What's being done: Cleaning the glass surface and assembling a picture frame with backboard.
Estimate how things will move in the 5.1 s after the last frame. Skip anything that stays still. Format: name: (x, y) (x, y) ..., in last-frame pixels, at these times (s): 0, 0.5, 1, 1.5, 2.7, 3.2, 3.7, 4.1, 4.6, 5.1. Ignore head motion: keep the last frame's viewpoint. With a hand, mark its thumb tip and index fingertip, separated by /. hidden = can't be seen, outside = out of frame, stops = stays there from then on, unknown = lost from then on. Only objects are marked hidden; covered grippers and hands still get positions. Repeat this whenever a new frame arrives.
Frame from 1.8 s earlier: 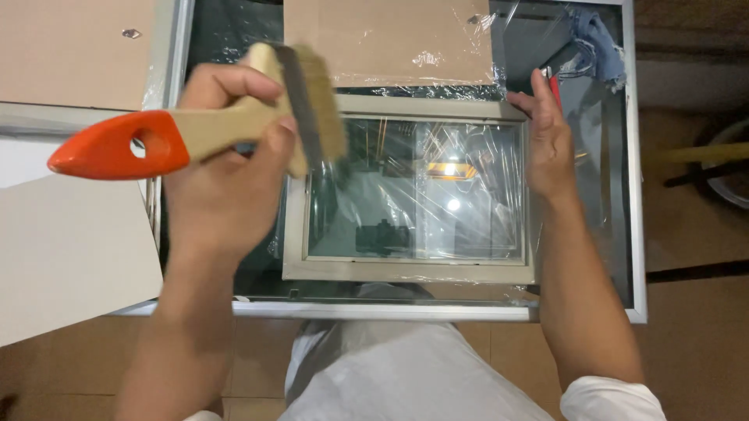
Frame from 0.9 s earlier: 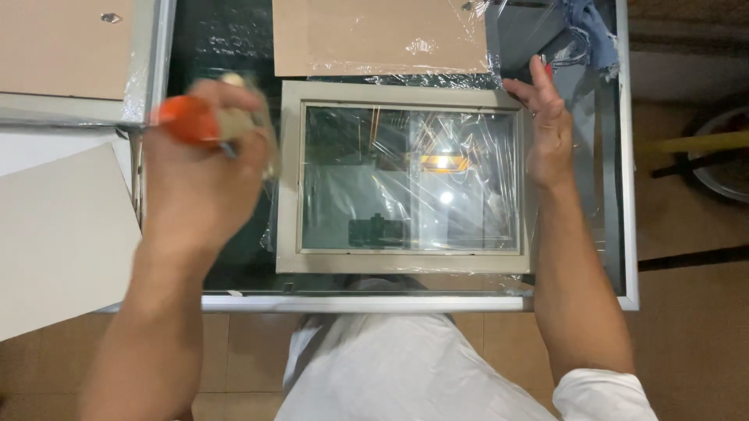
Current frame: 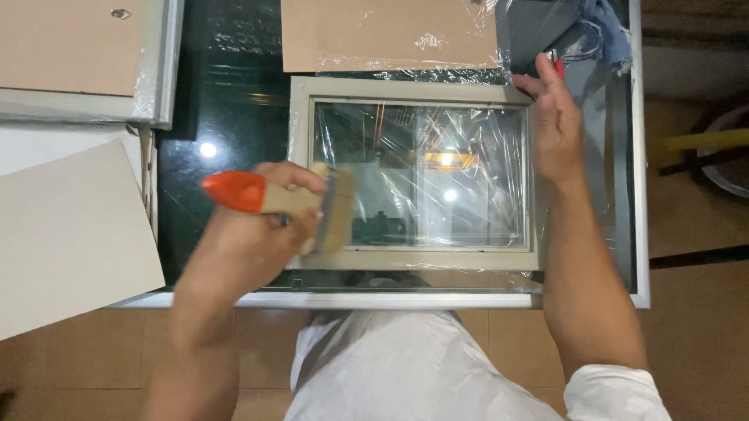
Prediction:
paintbrush with orange-tipped handle: (284, 201) (370, 129) (400, 148) (502, 110) (607, 192) stops
tulip print insert sheet: (73, 234) (73, 234) (73, 234) (73, 234) hidden hidden (154, 205) (442, 236) (452, 235) (423, 176)
left hand: (313, 219)/(319, 193) (237, 39)/(284, 34) (309, 99)/(294, 69) (306, 93)/(294, 69) unknown
right hand: (546, 97)/(542, 57) (372, 151)/(363, 130) (382, 173)/(362, 139) (477, 127)/(470, 112) (612, 193)/(623, 171) (619, 194)/(624, 176) (492, 243)/(530, 160) (567, 234)/(592, 233) (582, 234)/(591, 204) (505, 203)/(522, 177)

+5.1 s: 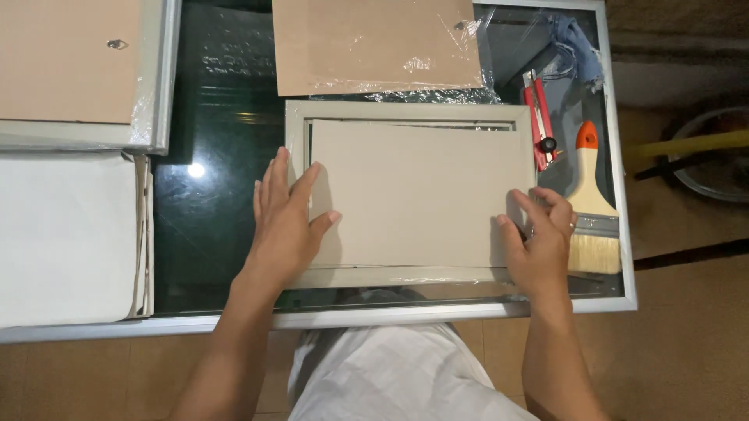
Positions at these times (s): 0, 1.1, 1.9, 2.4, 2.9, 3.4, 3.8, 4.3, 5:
brown backboard with metal hangers: (377, 43) (377, 43) (377, 43) (377, 43) (377, 43) (386, 41) (371, 34) (441, 142) (730, 128)
clear plastic wrap film: (405, 66) (411, 60) (401, 188) (406, 194) (409, 200) (410, 198) (410, 198) (410, 198) (419, 196)
left hand: (332, 217)/(316, 169) (354, 75)/(342, 74) (333, 243)/(332, 240) (375, 300)/(385, 240) (375, 274)/(368, 223) (339, 67)/(274, 39) outside/(287, 3) (309, 166)/(326, 151) (490, 103)/(494, 105)
right hand: (499, 217)/(513, 192) (499, 222)/(510, 195) (511, 206)/(572, 163) (462, 298)/(453, 242) (475, 297)/(480, 264) (501, 305)/(502, 285) (516, 290)/(520, 266) (520, 192)/(509, 177) outside/(740, 232)

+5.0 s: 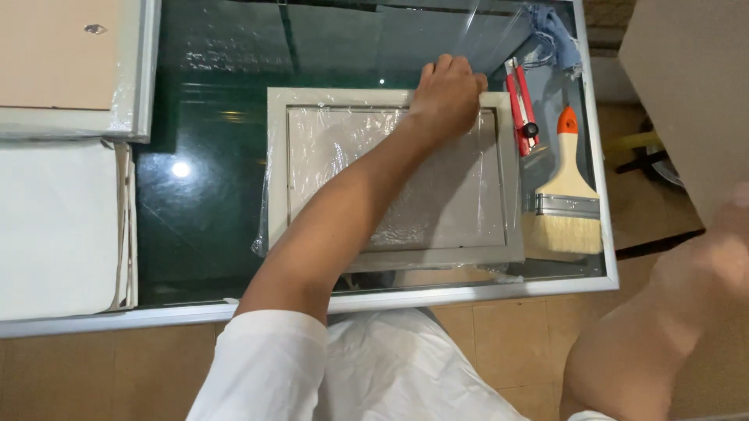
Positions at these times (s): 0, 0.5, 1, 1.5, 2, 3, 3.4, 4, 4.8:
brown backboard with metal hangers: (696, 105) (702, 120) (699, 126) (419, 170) (390, 183) (384, 181) (386, 184) stops
clear plastic wrap film: (404, 187) (406, 194) (408, 195) (321, 264) (321, 264) hidden hidden hidden hidden
left hand: (469, 92)/(473, 93) (495, 75)/(482, 78) (510, 101)/(503, 62) (449, 284)/(424, 222) (427, 281)/(421, 255) (304, 226)/(275, 191) (321, 236)/(293, 197) (317, 118)/(319, 115) (320, 112)/(318, 109)
right hand: (744, 216)/(709, 204) outside/(741, 238) outside/(726, 291) (547, 210)/(518, 197) (463, 232)/(430, 206) (460, 221)/(483, 187) (452, 230)/(469, 201) (460, 121)/(458, 116) (459, 118)/(471, 115)

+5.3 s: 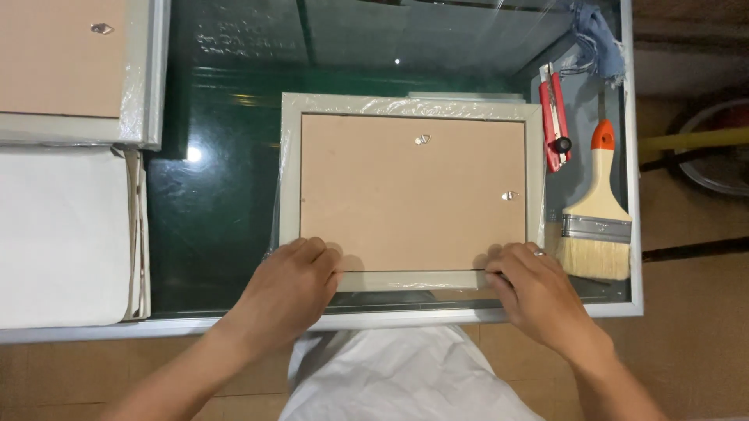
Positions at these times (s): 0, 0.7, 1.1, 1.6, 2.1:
left hand: (338, 272)/(337, 263) (336, 257)/(333, 269) (286, 192)/(284, 196) (300, 159)/(296, 159) (356, 111)/(357, 121)
right hand: (491, 281)/(491, 274) (486, 267)/(485, 273) (517, 200)/(521, 206) (525, 175)/(526, 173) (496, 124)/(501, 120)

